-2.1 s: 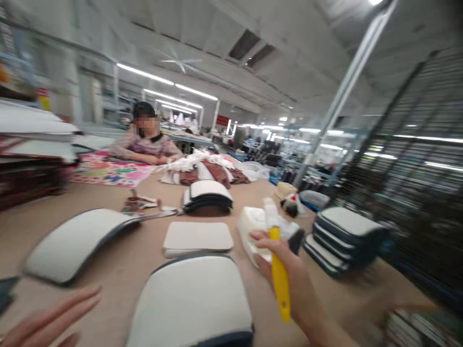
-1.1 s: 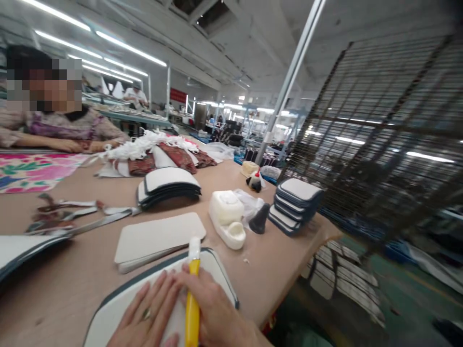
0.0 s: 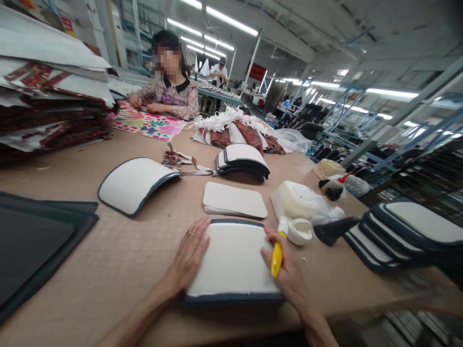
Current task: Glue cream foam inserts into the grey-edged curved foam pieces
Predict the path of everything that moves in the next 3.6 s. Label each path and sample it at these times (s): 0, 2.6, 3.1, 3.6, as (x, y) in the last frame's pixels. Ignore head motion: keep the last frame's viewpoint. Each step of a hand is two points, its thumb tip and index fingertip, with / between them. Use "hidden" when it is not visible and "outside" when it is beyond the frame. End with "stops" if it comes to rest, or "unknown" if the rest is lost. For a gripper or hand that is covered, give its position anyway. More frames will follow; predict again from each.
yellow glue brush: (278, 251) hidden (325, 283) (320, 291)
grey-edged curved foam piece: (231, 258) (227, 244) (215, 249) (215, 249)
left hand: (206, 240)/(210, 223) (290, 240)/(283, 232) (276, 238)/(289, 245) (263, 251)/(282, 246)

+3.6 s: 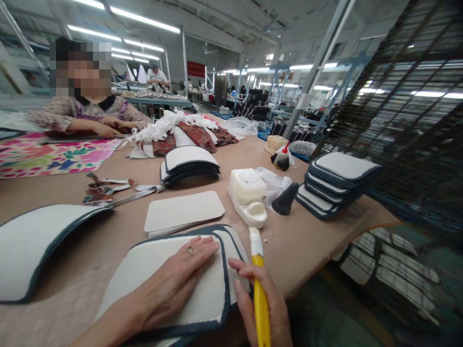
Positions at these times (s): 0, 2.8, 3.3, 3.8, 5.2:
yellow glue brush: (260, 287) hidden hidden (116, 236) (237, 204)
grey-edged curved foam piece: (42, 241) (42, 241) (79, 251) (48, 286) (180, 258)
grey-edged curved foam piece: (170, 284) (153, 291) (119, 303) (76, 318) (76, 318)
left hand: (202, 269)/(223, 251) (130, 277)/(139, 255) (37, 244)/(25, 238) outside (45, 286)/(91, 240)

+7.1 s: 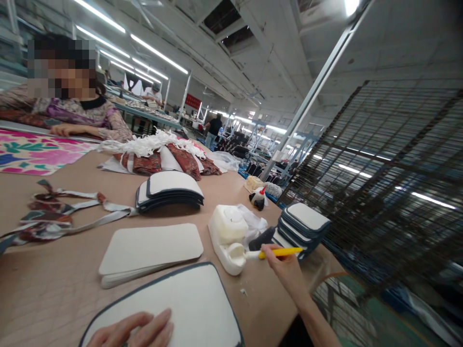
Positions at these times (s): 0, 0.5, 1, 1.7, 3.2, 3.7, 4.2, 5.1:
yellow glue brush: (275, 253) (268, 260) (287, 276) (143, 212) (207, 229) (191, 231) (145, 211) (198, 215)
right hand: (261, 246)/(259, 251) (261, 263)/(254, 261) (276, 264)/(283, 279) (130, 213)/(133, 218) (201, 233)/(203, 237) (183, 235)/(184, 240) (132, 214)/(136, 219) (190, 220)/(186, 220)

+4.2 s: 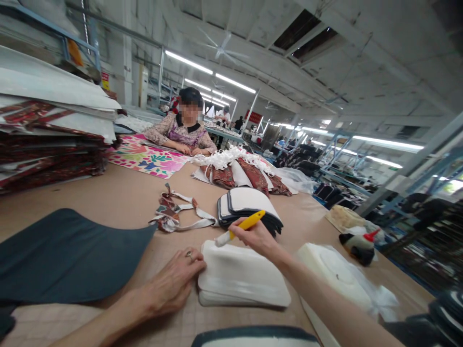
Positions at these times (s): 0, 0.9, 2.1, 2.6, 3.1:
yellow glue brush: (241, 227) (301, 252) outside outside outside
cream foam insert: (242, 273) (249, 270) outside outside outside
left hand: (189, 280)/(211, 273) (207, 259)/(208, 262) outside outside outside
right hand: (231, 227)/(231, 232) (291, 255)/(281, 251) outside/(427, 344) outside/(408, 335) outside/(403, 335)

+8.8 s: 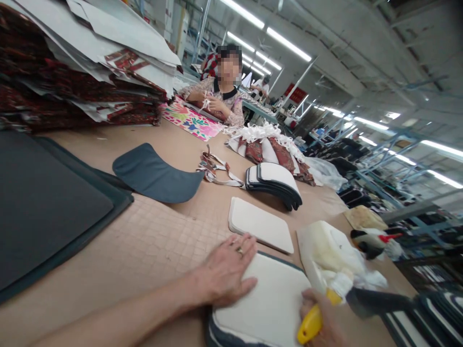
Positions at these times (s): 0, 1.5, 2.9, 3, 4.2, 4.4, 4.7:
yellow glue brush: (322, 310) outside outside outside hidden hidden (323, 287)
left hand: (259, 285)/(258, 250) (245, 272)/(259, 256) (299, 304)/(321, 288) (299, 303)/(316, 286) (270, 287)/(281, 257) (266, 285)/(278, 255) (267, 276)/(273, 257)
right hand: (307, 302)/(304, 296) outside outside outside unknown

